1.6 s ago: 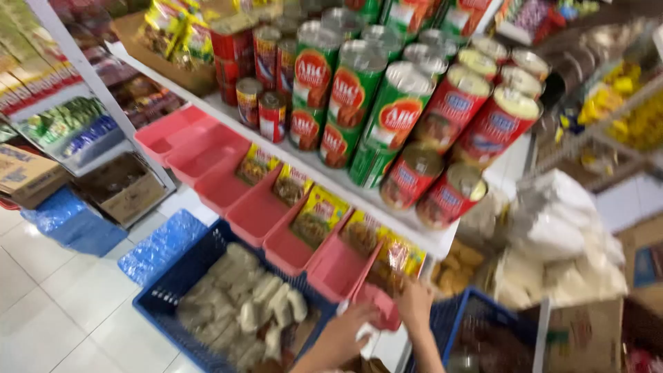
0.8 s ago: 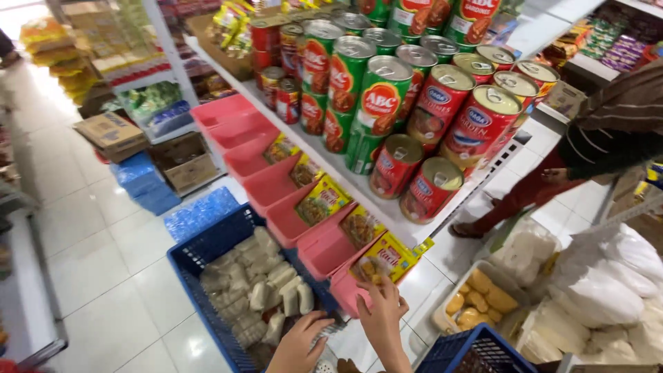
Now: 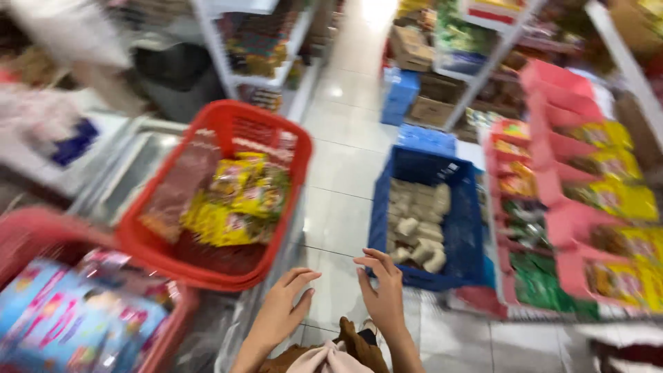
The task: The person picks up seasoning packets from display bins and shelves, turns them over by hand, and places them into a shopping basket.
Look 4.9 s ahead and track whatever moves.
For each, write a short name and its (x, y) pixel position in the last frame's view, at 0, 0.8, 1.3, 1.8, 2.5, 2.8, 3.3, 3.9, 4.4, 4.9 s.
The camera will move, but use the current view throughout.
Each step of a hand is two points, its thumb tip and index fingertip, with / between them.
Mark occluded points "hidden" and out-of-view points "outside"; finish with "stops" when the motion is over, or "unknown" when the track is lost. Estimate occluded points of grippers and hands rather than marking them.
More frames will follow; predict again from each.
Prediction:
yellow-green Racik sayur asem packet: hidden hidden (256, 175) (228, 237) outside outside outside outside outside (308, 295)
left hand: (311, 291)/(316, 274) (228, 288)/(226, 271) (249, 255)/(241, 238) (231, 286)/(215, 249) outside outside outside outside outside (281, 320)/(283, 307)
right hand: (361, 270)/(359, 260) (263, 210)/(272, 202) (259, 187)/(263, 186) (253, 260)/(252, 256) outside outside outside outside outside/(212, 366) (331, 307)/(329, 301)

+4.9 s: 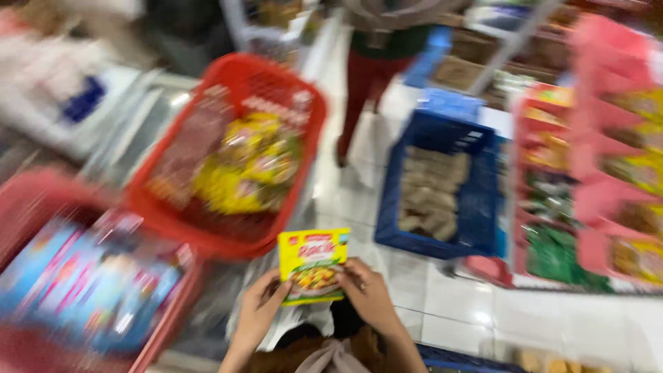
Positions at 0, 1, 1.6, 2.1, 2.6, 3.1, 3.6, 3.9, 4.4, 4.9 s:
yellow-green Racik sayur asem packet: (314, 266) (508, 205) (600, 116) (633, 104) (637, 113) stops
yellow-green Racik sayur asem packet: hidden hidden hidden hidden hidden hidden (268, 165) (262, 166) (243, 127) (333, 108)
left hand: (289, 290)/(291, 278) (478, 189)/(489, 184) (571, 96)/(583, 91) (540, 97)/(565, 89) (431, 116)/(434, 115) (367, 125)/(371, 118) (260, 173)/(254, 168) (262, 185)/(260, 185) (250, 146)/(206, 129) (339, 129)/(334, 113)
right hand: (338, 277)/(336, 272) (511, 221)/(540, 213) (587, 128)/(596, 127) (613, 107)/(626, 106) (518, 144)/(534, 138) (424, 142)/(420, 132) (307, 142)/(297, 138) (268, 161)/(272, 150) (268, 136)/(270, 135) (355, 104)/(347, 103)

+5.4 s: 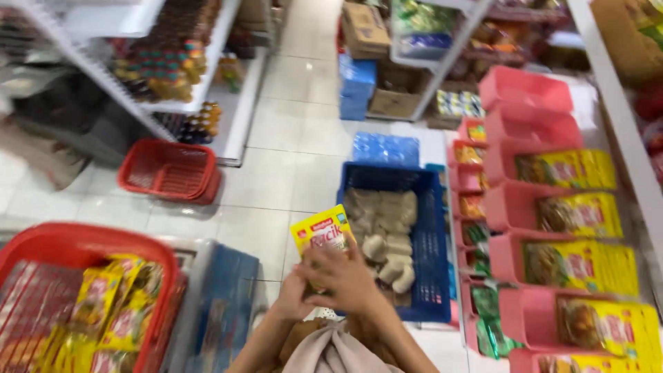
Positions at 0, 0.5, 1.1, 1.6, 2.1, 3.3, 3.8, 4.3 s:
yellow-green Racik sayur asem packet: (325, 243) (422, 229) (577, 158) (565, 150) (550, 140) stops
yellow-green Racik sayur asem packet: (126, 323) hidden hidden hidden hidden (135, 321) (147, 310) (82, 310)
left hand: (310, 273)/(323, 252) (392, 227)/(410, 235) (495, 167)/(518, 157) (473, 167)/(499, 158) (372, 169)/(379, 155) (158, 327)/(157, 326) (170, 309)/(131, 312) (90, 312)/(83, 294)
right hand: (312, 299)/(302, 267) (393, 236)/(407, 209) (536, 191)/(550, 193) (526, 183)/(534, 179) (445, 195)/(451, 187) (160, 308)/(167, 293) (180, 305)/(180, 286) (149, 288)/(143, 279)

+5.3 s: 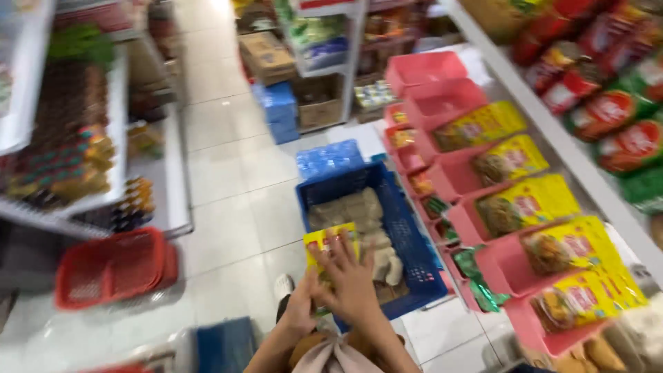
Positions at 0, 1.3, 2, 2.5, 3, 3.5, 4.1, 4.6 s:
yellow-green Racik sayur asem packet: (333, 254) (467, 124) (453, 141) (453, 130) stops
left hand: (312, 266)/(334, 263) (422, 152)/(435, 138) (361, 174)/(375, 156) (308, 278)/(306, 265) outside/(168, 359) outside outside outside
right hand: (311, 293)/(322, 244) (457, 142)/(463, 138) (439, 154)/(449, 148) (352, 242)/(349, 235) (215, 341)/(205, 340) outside outside outside

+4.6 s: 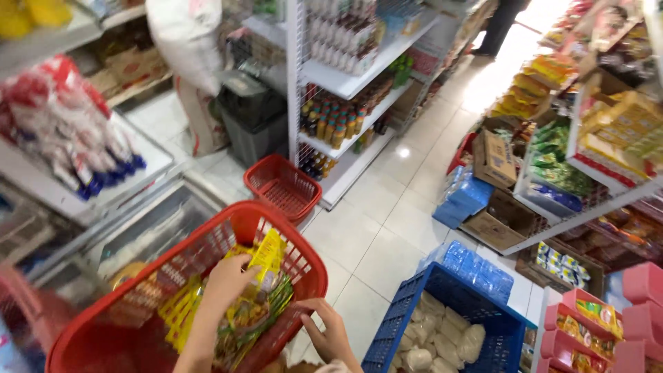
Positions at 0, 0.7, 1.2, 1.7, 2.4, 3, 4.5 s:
yellow Racik tempe seasoning packet: (264, 264) (444, 345) (511, 363) outside outside outside hidden
left hand: (260, 268)/(255, 260) (429, 334)/(436, 330) (451, 352)/(470, 355) (479, 354)/outside outside outside outside/(228, 363)
right hand: (301, 315)/(298, 302) (452, 359)/(435, 352) (455, 360)/(495, 338) outside outside outside (266, 354)/(264, 347)

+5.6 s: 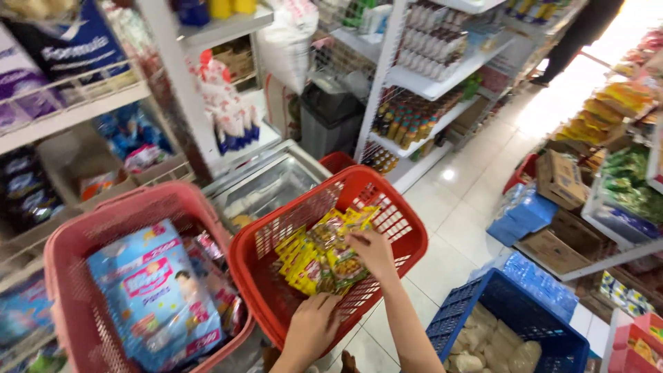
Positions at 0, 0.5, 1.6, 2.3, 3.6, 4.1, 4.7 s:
yellow Racik tempe seasoning packet: (350, 226) (407, 324) outside outside outside outside hidden
left hand: (339, 313)/(338, 300) (375, 326)/(385, 317) outside outside outside outside (448, 316)/(453, 304)
right hand: (349, 240)/(353, 238) (418, 367)/(419, 363) outside outside outside outside outside

